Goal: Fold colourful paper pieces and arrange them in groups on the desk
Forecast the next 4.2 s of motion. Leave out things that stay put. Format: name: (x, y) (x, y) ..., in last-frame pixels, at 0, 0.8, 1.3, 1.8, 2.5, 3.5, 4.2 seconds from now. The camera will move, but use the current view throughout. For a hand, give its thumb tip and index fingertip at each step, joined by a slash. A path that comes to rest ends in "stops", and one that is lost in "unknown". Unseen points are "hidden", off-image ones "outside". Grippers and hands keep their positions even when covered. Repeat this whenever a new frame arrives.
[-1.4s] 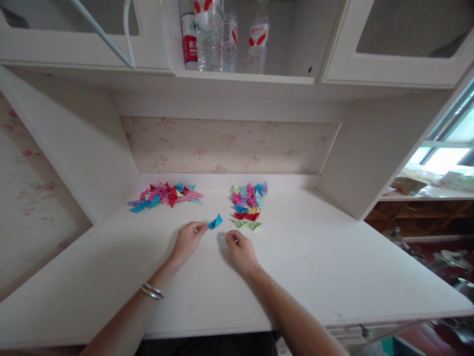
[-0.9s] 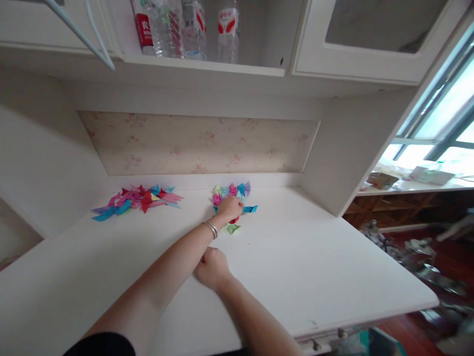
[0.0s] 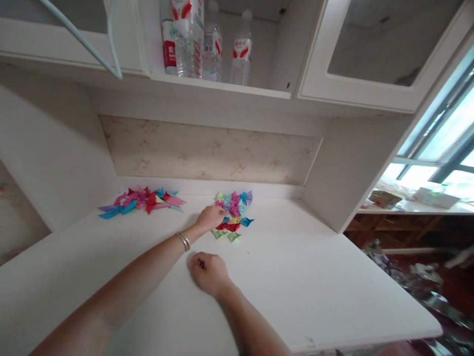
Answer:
red paper crane: (150, 204) (150, 204) (149, 205) (150, 200) (178, 227) (181, 231) (174, 238)
left hand: (223, 214)/(226, 215) (166, 235)/(173, 236) (162, 235)/(170, 235) unknown
right hand: (197, 265)/(190, 266) (175, 226)/(173, 229) (145, 210)/(144, 212) (142, 211)/(145, 212) (180, 229)/(182, 230) (182, 237)/(192, 224) (168, 247)/(174, 234)

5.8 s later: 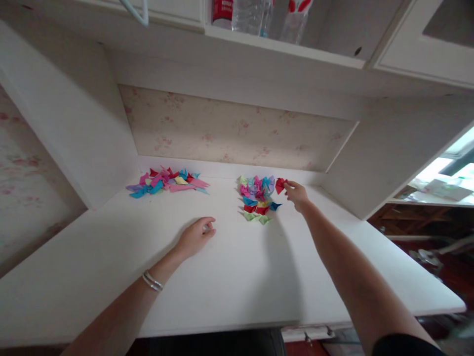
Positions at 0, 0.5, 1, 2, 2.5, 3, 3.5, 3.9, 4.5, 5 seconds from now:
red paper crane: (280, 185) (277, 197) stops
blue paper crane: (139, 193) (139, 193) (139, 193) (139, 193) (140, 192) (181, 205) (238, 222) (236, 233) stops
left hand: (214, 231)/(215, 222) (215, 232)/(218, 228) (214, 233)/(218, 233) (193, 218)/(197, 217) (140, 196)/(137, 194) unknown
right hand: (281, 183)/(281, 184) (284, 195)/(282, 193) (279, 195)/(276, 193) (234, 261)/(223, 262) (222, 265)/(212, 263) (225, 251)/(224, 252) (261, 221)/(254, 219) (247, 232)/(243, 233) (249, 229)/(247, 232) (250, 228)/(247, 231)

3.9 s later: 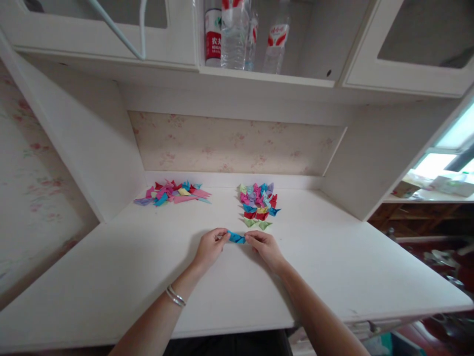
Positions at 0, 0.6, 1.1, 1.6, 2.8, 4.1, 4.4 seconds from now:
blue paper crane: (237, 237) (238, 235) (239, 235) (238, 237) (254, 212) (277, 216) (276, 217)
left hand: (231, 233)/(230, 232) (230, 233)/(229, 232) (231, 234)/(229, 234) (231, 234)/(230, 234) (249, 207)/(250, 208) (272, 214)/(270, 213) (260, 206)/(259, 207)
right hand: (247, 235)/(244, 237) (249, 233)/(247, 235) (249, 232)/(248, 235) (250, 232)/(248, 238) (253, 228)/(247, 237) (248, 239)/(243, 245) (248, 235)/(243, 244)

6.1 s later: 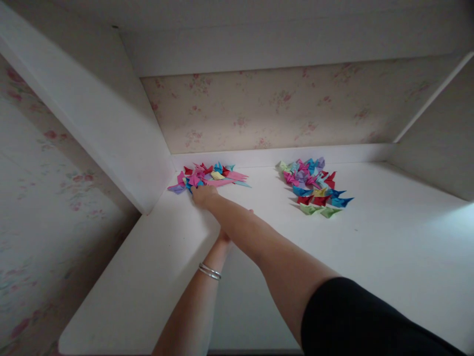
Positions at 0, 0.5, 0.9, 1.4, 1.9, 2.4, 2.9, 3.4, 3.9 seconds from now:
blue paper crane: (197, 186) (204, 189) (239, 189) (284, 220) (285, 226) (286, 228) (287, 227) (291, 230) (289, 232)
right hand: (195, 196)/(194, 191) (211, 196)/(210, 191) (246, 194)/(242, 184) (296, 222)/(288, 220) (299, 226)/(289, 223) (298, 225)/(289, 223) (300, 223)/(293, 223) (304, 217)/(295, 226) (298, 224)/(299, 237)

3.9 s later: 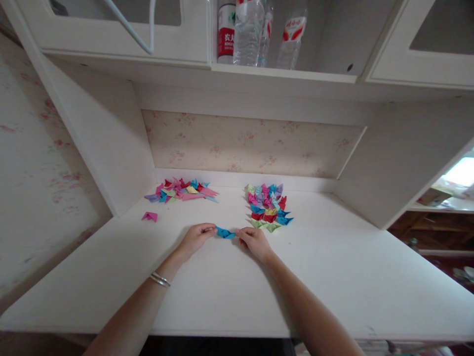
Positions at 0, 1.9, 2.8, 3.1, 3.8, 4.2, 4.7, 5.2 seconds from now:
blue paper crane: (226, 234) (295, 215) stops
magenta folded paper piece: (150, 217) (150, 217) (150, 217) (150, 217) (152, 210) (181, 206) (291, 217) (303, 219)
left hand: (218, 230)/(218, 229) (219, 232)/(220, 233) (187, 225)/(188, 226) unknown
right hand: (237, 231)/(238, 243) (307, 215)/(305, 219) (260, 234)/(261, 246) (239, 240)/(242, 252) (240, 244)/(240, 251) (239, 245)/(239, 250) (242, 249)/(241, 253) (240, 255)/(236, 243)

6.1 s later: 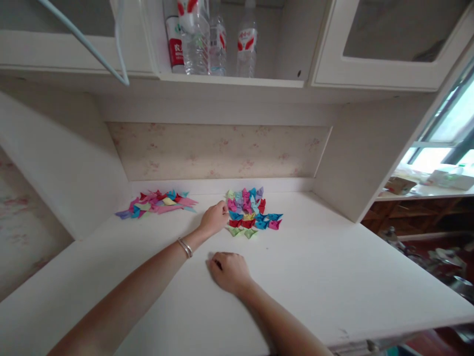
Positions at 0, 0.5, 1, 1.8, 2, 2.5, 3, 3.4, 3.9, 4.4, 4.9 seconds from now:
pink paper airplane: (170, 208) (170, 208) (170, 208) (170, 208) (170, 208) (170, 208) (167, 208) (165, 205) (194, 222) (236, 253) (237, 253)
left hand: (225, 213)/(227, 213) (189, 234)/(176, 238) (183, 234)/(168, 239) (183, 234)/(168, 239) (184, 234)/(170, 240) (182, 234)/(169, 239) (183, 233)/(169, 239) (183, 233)/(169, 239) (182, 234)/(169, 240) (186, 235)/(173, 242) (184, 235)/(169, 242)
right hand: (212, 260)/(214, 267) (211, 260)/(212, 267) (211, 260)/(213, 268) (210, 260)/(213, 268) (211, 255)/(215, 265) (188, 226)/(186, 228) (173, 218)/(176, 215) (173, 213)/(176, 213) (209, 224)/(207, 228) (252, 248)/(249, 249) (252, 247)/(252, 243)

